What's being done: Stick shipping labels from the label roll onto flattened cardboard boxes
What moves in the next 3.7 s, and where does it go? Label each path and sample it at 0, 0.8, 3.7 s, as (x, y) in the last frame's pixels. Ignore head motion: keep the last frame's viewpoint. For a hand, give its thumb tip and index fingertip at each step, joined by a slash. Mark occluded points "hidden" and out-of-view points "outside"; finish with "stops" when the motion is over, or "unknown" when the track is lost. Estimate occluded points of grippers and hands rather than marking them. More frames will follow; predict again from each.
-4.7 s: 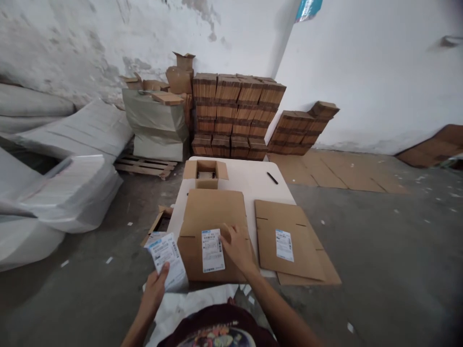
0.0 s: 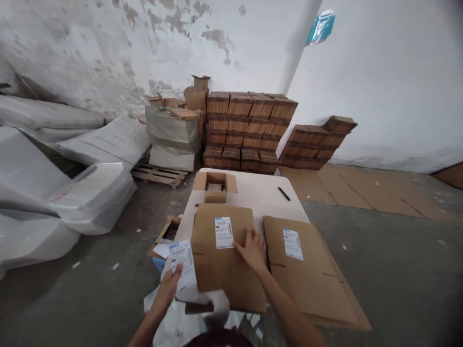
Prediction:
strip of shipping labels: (184, 270) (202, 259) (200, 270)
flattened cardboard box: (226, 256) (312, 276) (312, 276)
white shipping label: (224, 232) (301, 257) (301, 257)
left hand: (186, 266)/(186, 264) (212, 273)/(210, 260) (210, 286)/(209, 269)
right hand: (235, 245)/(245, 233) (227, 264)/(226, 255) (227, 266)/(227, 255)

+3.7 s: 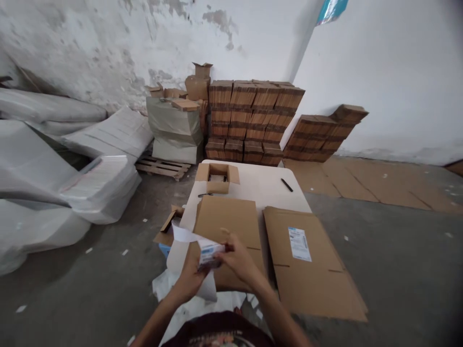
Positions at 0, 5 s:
strip of shipping labels: (203, 251) (190, 265)
left hand: (212, 264)/(211, 250) outside
right hand: (228, 247)/(229, 237) (193, 265)/(200, 252)

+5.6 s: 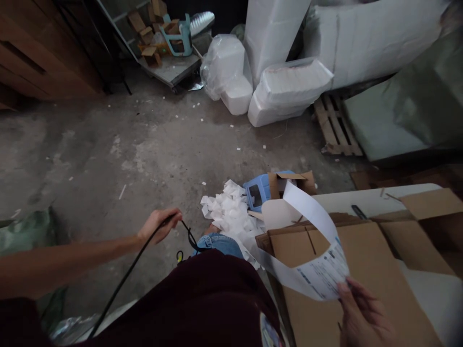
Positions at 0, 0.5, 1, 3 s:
strip of shipping labels: (323, 268) (325, 264) (330, 270) (387, 325)
black cable: (148, 243) (166, 250) hidden hidden
left hand: (183, 216)/(180, 224) (198, 223)/(198, 230) unknown
right hand: (340, 286)/(348, 282) (340, 281)/(346, 277) (349, 286)/(355, 284) outside/(425, 342)

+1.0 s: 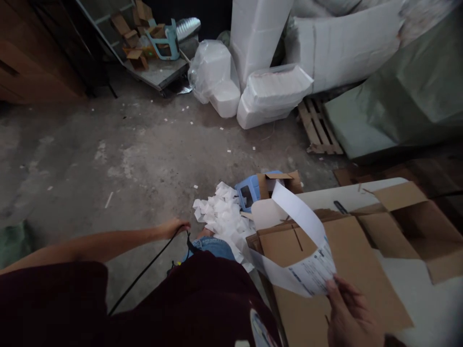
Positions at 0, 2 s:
strip of shipping labels: (312, 266) (359, 314)
right hand: (328, 281)/(334, 278) outside/(391, 327)

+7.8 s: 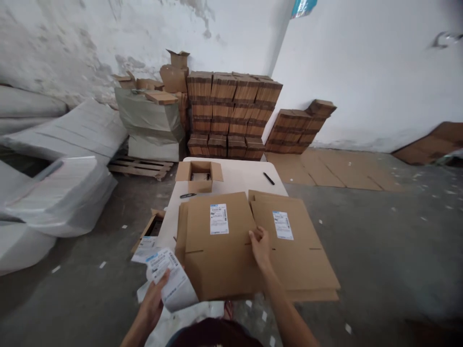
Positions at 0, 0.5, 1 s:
strip of shipping labels: (168, 277) (183, 257) (125, 268)
flattened cardboard box: (223, 245) (289, 242) (289, 242)
white shipping label: (218, 219) (277, 218) (277, 218)
left hand: (173, 271)/(176, 265) (192, 274)/(192, 262) (142, 269)/(145, 260)
right hand: (253, 231)/(259, 228) (216, 250)/(214, 243) (215, 223)/(213, 227)

